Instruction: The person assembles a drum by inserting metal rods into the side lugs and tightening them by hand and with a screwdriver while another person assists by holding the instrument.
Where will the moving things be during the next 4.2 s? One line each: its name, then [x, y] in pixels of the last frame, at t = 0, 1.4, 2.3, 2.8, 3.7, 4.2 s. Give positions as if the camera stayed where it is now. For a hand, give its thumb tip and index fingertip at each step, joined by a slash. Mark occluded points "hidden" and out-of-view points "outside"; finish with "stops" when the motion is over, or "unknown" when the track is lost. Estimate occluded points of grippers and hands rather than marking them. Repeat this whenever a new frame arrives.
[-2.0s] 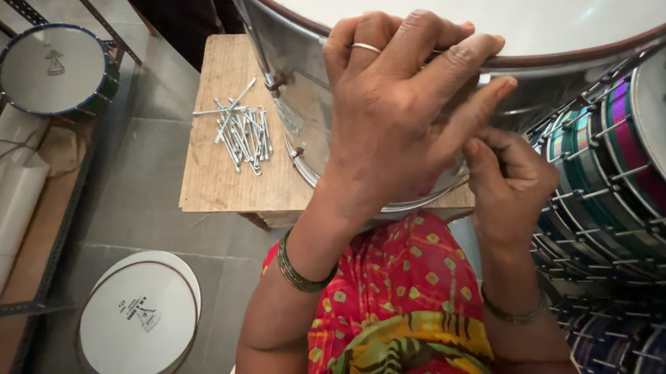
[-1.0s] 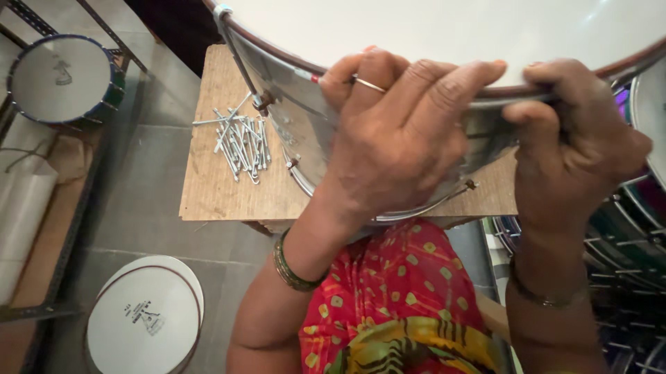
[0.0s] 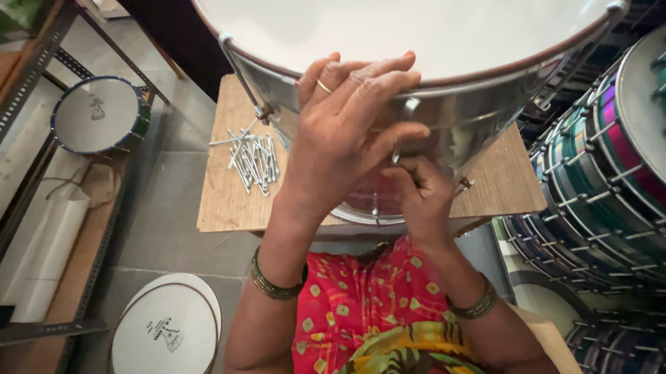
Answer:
hooked metal tension rod: [403, 131] [422, 141] [408, 123] hidden hidden hidden
left hand: [425, 134]/[411, 72] [429, 150]/[426, 117] [427, 108]/[413, 72] [419, 100]/[411, 70] [418, 100]/[410, 80] [430, 95]/[414, 82]
right hand: [391, 167]/[390, 170] [416, 177]/[403, 183] [405, 188]/[389, 180] [405, 190]/[392, 182] [402, 200]/[391, 195] [399, 197]/[387, 193]

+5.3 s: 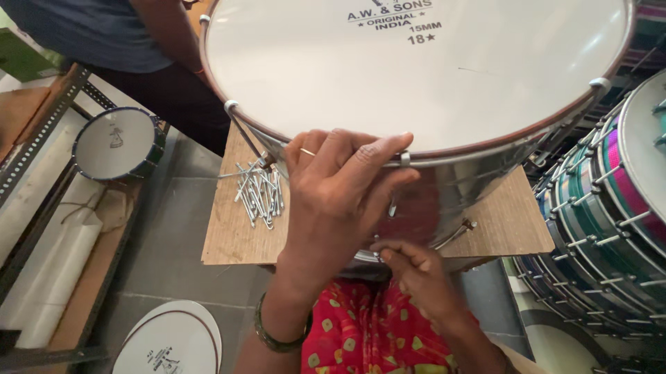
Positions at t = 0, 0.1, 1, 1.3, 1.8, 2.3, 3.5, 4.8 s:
hooked metal tension rod: [399, 187] [398, 189] [393, 165] hidden hidden hidden hidden hidden
small metal nut: [379, 256] hidden hidden hidden [392, 275] hidden hidden hidden
left hand: [414, 175]/[403, 134] [416, 180]/[397, 131] [406, 173]/[392, 154] [418, 173]/[405, 154] [419, 153]/[407, 143] [420, 153]/[402, 148] [421, 156]/[403, 146] [423, 164]/[406, 147]
right hand: [385, 255]/[375, 250] [379, 258]/[368, 253] [376, 266]/[375, 258] [386, 268]/[387, 256] [391, 276]/[384, 272] [411, 232]/[399, 232] [404, 226]/[386, 221] [412, 220]/[401, 245]

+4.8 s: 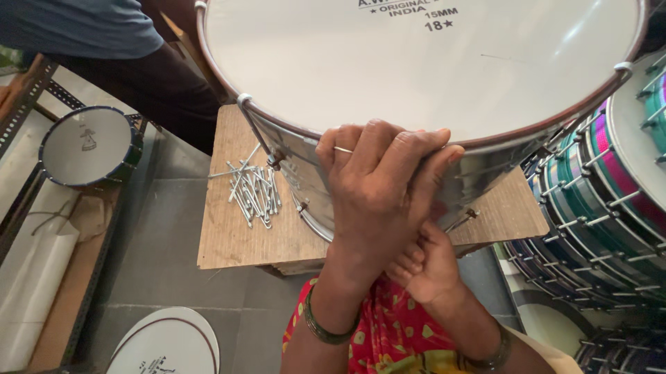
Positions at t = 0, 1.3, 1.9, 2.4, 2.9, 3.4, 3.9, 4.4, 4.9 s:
hooked metal tension rod: hidden hidden hidden hidden [418, 182] [416, 178] [414, 174] [413, 172] [419, 160]
left hand: [459, 153]/[441, 136] [458, 148]/[443, 134] [456, 148]/[442, 133] [454, 150]/[443, 140] [445, 151]/[435, 127] [458, 147]/[448, 134] [455, 145]/[438, 138] [447, 158]/[436, 117] [447, 159]/[445, 133]
right hand: [422, 210]/[414, 236] [433, 198]/[440, 197] [422, 207]/[424, 195] [406, 216]/[415, 207] [421, 207]/[395, 224] [419, 201]/[415, 222] [417, 208]/[410, 209] [422, 201]/[408, 223] [416, 204]/[406, 221]

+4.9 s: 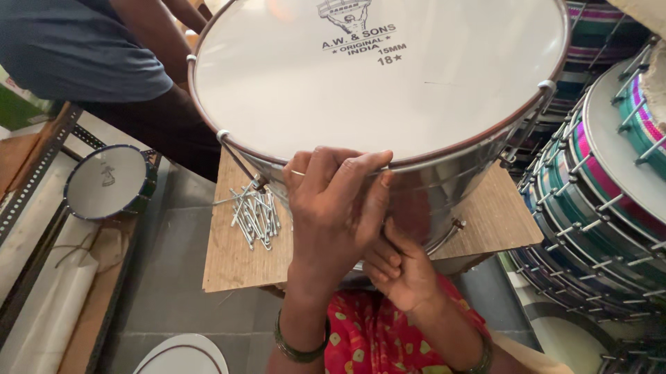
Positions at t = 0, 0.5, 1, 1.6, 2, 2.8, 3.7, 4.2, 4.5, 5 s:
hooked metal tension rod: [383, 179] [380, 187] [377, 198] [375, 200] [372, 195] [369, 209] [361, 213] hidden hidden hidden
left hand: [392, 176]/[385, 155] [384, 160]/[375, 154] [381, 174]/[372, 154] [372, 184]/[368, 155] [375, 183]/[369, 156] [372, 180]/[362, 159] [371, 175]/[362, 162] [373, 174]/[364, 161] [367, 177]/[358, 161] [365, 181]/[352, 165]
right hand: [394, 219]/[385, 236] [389, 221]/[376, 221] [400, 215]/[385, 237] [390, 183]/[380, 151] [398, 178]/[395, 152] [402, 179]/[398, 151] [422, 187]/[431, 172] [395, 246]/[397, 235] [393, 237]/[398, 227] [383, 212]/[401, 216]

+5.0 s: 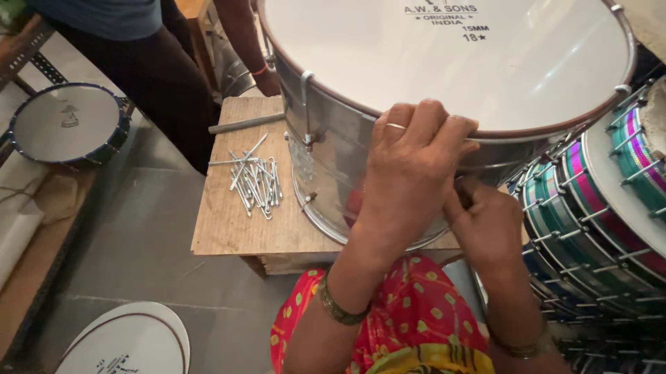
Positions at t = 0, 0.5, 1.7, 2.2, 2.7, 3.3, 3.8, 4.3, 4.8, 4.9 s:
hooked metal tension rod: hidden hidden hidden hidden hidden [467, 193] [493, 175] [491, 152] hidden hidden
left hand: [474, 144]/[471, 125] [482, 147]/[474, 128] [478, 147]/[475, 130] [478, 152]/[476, 132] [478, 151]/[477, 129] [482, 156]/[488, 130] [499, 165]/[495, 130] [487, 158]/[487, 121] [489, 156]/[479, 122] [475, 150]/[476, 122]
right hand: [441, 188]/[453, 195] [451, 186]/[459, 196] [465, 210]/[451, 192] [466, 204]/[453, 193] [467, 196]/[451, 188] [513, 175]/[494, 164] [522, 157]/[498, 138] [509, 164]/[509, 133] [489, 160]/[488, 142] [484, 167]/[485, 151]

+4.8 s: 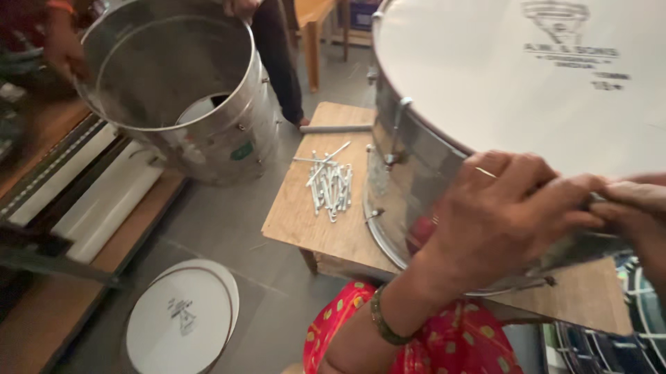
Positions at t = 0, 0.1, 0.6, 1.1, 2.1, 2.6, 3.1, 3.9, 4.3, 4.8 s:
hooked metal tension rod: hidden hidden hidden hidden hidden hidden hidden [553, 215] [558, 213] [547, 231]
left hand: [593, 226]/[592, 184] [577, 214]/[587, 183] [581, 220]/[584, 215] [591, 220]/[586, 194] [613, 220]/[603, 199] [617, 227]/[610, 205] [617, 223]/[603, 199] [616, 231]/[618, 202] [604, 230]/[610, 198] [611, 249]/[593, 192]
right hand: [591, 228]/[596, 207] [581, 233]/[588, 215] [564, 234]/[572, 220] [591, 247]/[605, 236] [597, 299]/[560, 295] [513, 265]/[498, 273] [501, 266]/[492, 270] [511, 259]/[498, 259] [511, 257]/[502, 275] [501, 262]/[490, 270]

